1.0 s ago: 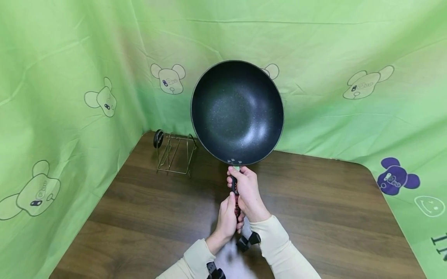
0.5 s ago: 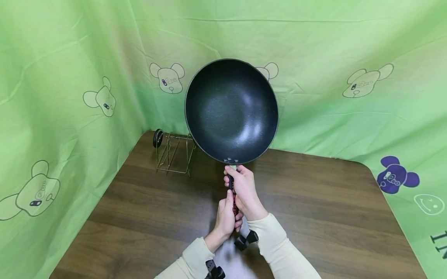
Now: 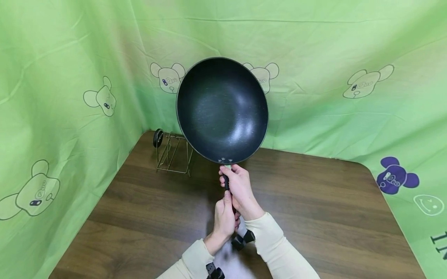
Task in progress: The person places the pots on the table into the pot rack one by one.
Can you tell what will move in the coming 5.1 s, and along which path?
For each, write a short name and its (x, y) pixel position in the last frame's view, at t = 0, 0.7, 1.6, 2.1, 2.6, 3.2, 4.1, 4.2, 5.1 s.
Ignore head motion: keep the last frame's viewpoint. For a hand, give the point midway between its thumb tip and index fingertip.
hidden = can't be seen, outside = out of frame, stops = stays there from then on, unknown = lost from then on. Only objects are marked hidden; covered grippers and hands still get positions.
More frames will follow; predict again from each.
black wok with long handle: (222, 113) (216, 112) (214, 109) (214, 108) (213, 107) (212, 106) (210, 104) (209, 104) (203, 104)
left hand: (244, 202) (241, 198) (239, 194) (237, 193) (233, 194) (229, 192) (222, 191) (222, 191) (216, 193)
right hand: (233, 168) (228, 166) (224, 166) (223, 165) (221, 164) (218, 164) (214, 164) (214, 164) (208, 164)

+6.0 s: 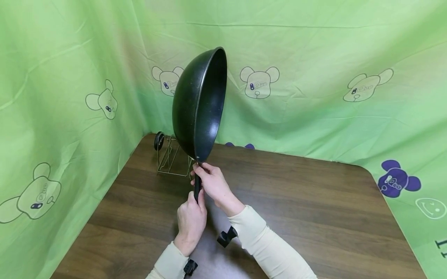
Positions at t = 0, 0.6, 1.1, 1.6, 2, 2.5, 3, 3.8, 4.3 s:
black wok with long handle: (199, 107) (197, 108) (195, 106) (191, 105) (190, 105) (186, 105) (185, 106) (175, 104) (173, 105)
left hand: (212, 196) (210, 196) (209, 196) (206, 197) (205, 196) (204, 196) (202, 196) (198, 195) (196, 195)
right hand: (204, 167) (203, 168) (201, 168) (197, 167) (197, 167) (194, 168) (192, 168) (188, 168) (184, 169)

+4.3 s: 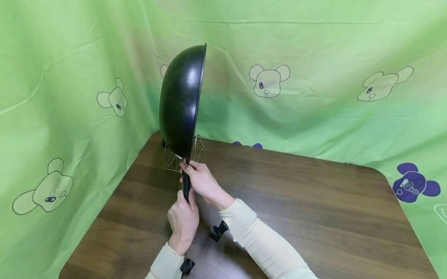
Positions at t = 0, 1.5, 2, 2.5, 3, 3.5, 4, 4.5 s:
black wok with long handle: (182, 104) (193, 117) (196, 125) (196, 129) (196, 134) stops
left hand: (203, 194) (206, 196) (205, 199) (208, 202) (208, 206) (209, 209) (204, 202) (217, 180)
right hand: (192, 168) (199, 168) (200, 172) (200, 176) (199, 183) (200, 187) (200, 187) (221, 181)

